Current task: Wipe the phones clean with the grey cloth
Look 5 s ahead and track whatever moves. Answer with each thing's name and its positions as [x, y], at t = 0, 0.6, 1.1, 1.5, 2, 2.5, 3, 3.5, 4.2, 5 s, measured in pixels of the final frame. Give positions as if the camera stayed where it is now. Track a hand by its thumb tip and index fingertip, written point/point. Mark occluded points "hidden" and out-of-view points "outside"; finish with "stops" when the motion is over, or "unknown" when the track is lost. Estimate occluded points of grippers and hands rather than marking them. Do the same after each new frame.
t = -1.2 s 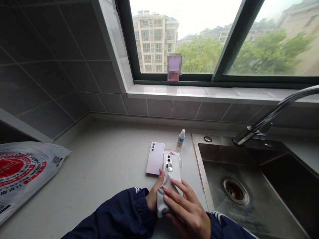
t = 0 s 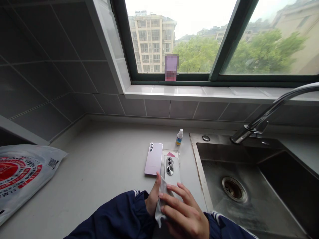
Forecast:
white Oppo phone: [172, 181] [171, 179] [165, 179] [171, 195] [172, 193] [173, 193] [167, 185] [172, 186] [173, 194] [171, 188]
grey cloth: [162, 202] [165, 198] [170, 188] [178, 180] [185, 178] [185, 180] [189, 177] [200, 168] [180, 160] [170, 182]
left hand: [159, 169]/[177, 184] [160, 167]/[182, 179] [157, 165]/[177, 165] [162, 169]/[185, 171] [167, 173]/[190, 192] [166, 172]/[189, 201] [163, 169]/[180, 172] [166, 172]/[173, 164] [171, 179]/[178, 166] [160, 167]/[180, 167]
right hand: [170, 214]/[163, 210] [169, 215]/[163, 203] [171, 211]/[169, 185] [184, 190]/[183, 170] [190, 182]/[188, 169] [190, 178]/[187, 176] [192, 175]/[192, 176] [201, 169]/[203, 170] [183, 185]/[182, 167] [172, 213]/[163, 193]

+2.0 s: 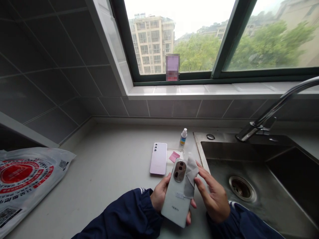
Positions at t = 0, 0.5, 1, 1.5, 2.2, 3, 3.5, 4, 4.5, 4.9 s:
white Oppo phone: [179, 192] [179, 192] [173, 184] [178, 185] [180, 193] [178, 187] [176, 186] [179, 194] [179, 192] [177, 188]
grey cloth: [191, 177] [191, 179] [195, 175] [205, 167] [185, 159] [176, 181] [167, 196] [180, 172] [184, 161] [183, 169]
left hand: [172, 173]/[196, 191] [172, 171]/[196, 200] [168, 168]/[185, 171] [171, 171]/[178, 163] [177, 178]/[184, 165] [165, 167]/[185, 166] [158, 164]/[178, 164] [167, 168]/[185, 167] [169, 170]/[183, 165] [166, 167]/[191, 175]
right hand: [196, 181]/[193, 167] [196, 177]/[193, 175] [198, 174]/[198, 174] [206, 167]/[209, 169] [189, 184]/[188, 166] [179, 211]/[169, 192] [172, 229]/[163, 212] [183, 198]/[177, 178] [191, 184]/[188, 167] [192, 188]/[185, 175]

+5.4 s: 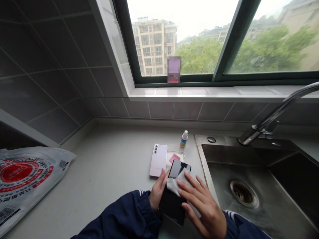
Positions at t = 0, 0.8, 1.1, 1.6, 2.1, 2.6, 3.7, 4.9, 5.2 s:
white Oppo phone: [176, 191] [175, 187] [175, 188] [175, 188] [177, 196] [180, 203] [175, 191] [175, 187] [176, 187]
grey cloth: [177, 184] [175, 206] [168, 206] [173, 207] [181, 175] [180, 176] [181, 176] [171, 194] [167, 207]
left hand: [165, 168]/[182, 167] [164, 167]/[185, 170] [164, 166]/[184, 171] [164, 167]/[186, 172] [168, 170]/[185, 171] [178, 185]/[189, 176] [167, 173]/[179, 164] [165, 171]/[186, 172] [159, 169]/[177, 168]
right hand: [186, 203]/[178, 192] [181, 225]/[177, 220] [171, 237]/[171, 227] [178, 229]/[185, 233] [186, 200]/[179, 183] [184, 200]/[178, 180] [193, 194]/[184, 182] [174, 221]/[169, 192] outside/[163, 204]

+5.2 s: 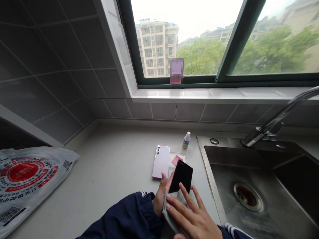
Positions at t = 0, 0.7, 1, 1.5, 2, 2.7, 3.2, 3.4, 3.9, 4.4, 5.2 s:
white Oppo phone: [179, 189] [178, 191] [176, 182] [175, 183] [178, 179] [184, 171] [183, 169] stops
grey cloth: [171, 209] [184, 184] [200, 197] [198, 223] [196, 222] [200, 207] [197, 203] stops
left hand: [163, 170]/[180, 170] [169, 174]/[178, 165] [167, 171]/[174, 161] [164, 169]/[176, 162] [166, 168]/[181, 167] [180, 190]/[185, 207] [177, 189]/[184, 210] [177, 192]/[180, 220] [169, 178]/[177, 177] [160, 164]/[157, 154] [162, 165]/[153, 150]
right hand: outside/[167, 206] [194, 199]/[190, 196] [199, 186]/[198, 188] [189, 195]/[180, 206] [189, 196]/[182, 201] [192, 185]/[190, 191] [189, 182]/[190, 188] [188, 180]/[186, 185] [188, 184]/[189, 170] [191, 183]/[190, 173] [192, 184]/[190, 175]

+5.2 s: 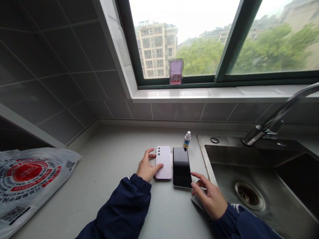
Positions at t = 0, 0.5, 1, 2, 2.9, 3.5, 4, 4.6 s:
grey cloth: [199, 200] [199, 201] [200, 201] [199, 197] [207, 168] [182, 174] [179, 182] [180, 181]
lilac phone: [163, 163] [161, 161] [163, 158] [164, 169] [177, 187] [178, 189] [179, 191] [179, 192]
left hand: [162, 164]/[154, 150] [161, 160]/[152, 149] [159, 156]/[155, 148] [161, 158]/[177, 163] [171, 169]/[195, 177] unknown
right hand: [193, 182]/[190, 174] [193, 183]/[190, 175] [194, 183]/[190, 176] [194, 183]/[190, 178] [214, 173]/[216, 162] [194, 200]/[187, 181] [176, 225]/[172, 190] [182, 212]/[175, 190]

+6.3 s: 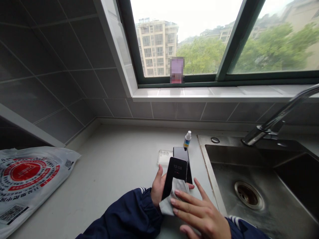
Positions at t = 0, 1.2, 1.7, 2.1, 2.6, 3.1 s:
grey cloth: [174, 197] [187, 170] [185, 167] [185, 174] [179, 187] [178, 189]
lilac phone: [175, 185] [180, 194] [180, 196] [179, 197] [180, 191] [180, 190]
left hand: [161, 164]/[186, 175] [170, 174]/[191, 179] [173, 176]/[190, 174] [172, 173]/[189, 173] [167, 167]/[188, 182] [166, 168]/[187, 178]
right hand: [181, 224]/[173, 213] [190, 197]/[186, 176] [191, 194]/[189, 173] [182, 204]/[180, 179] [175, 233]/[169, 199] [177, 225]/[169, 204]

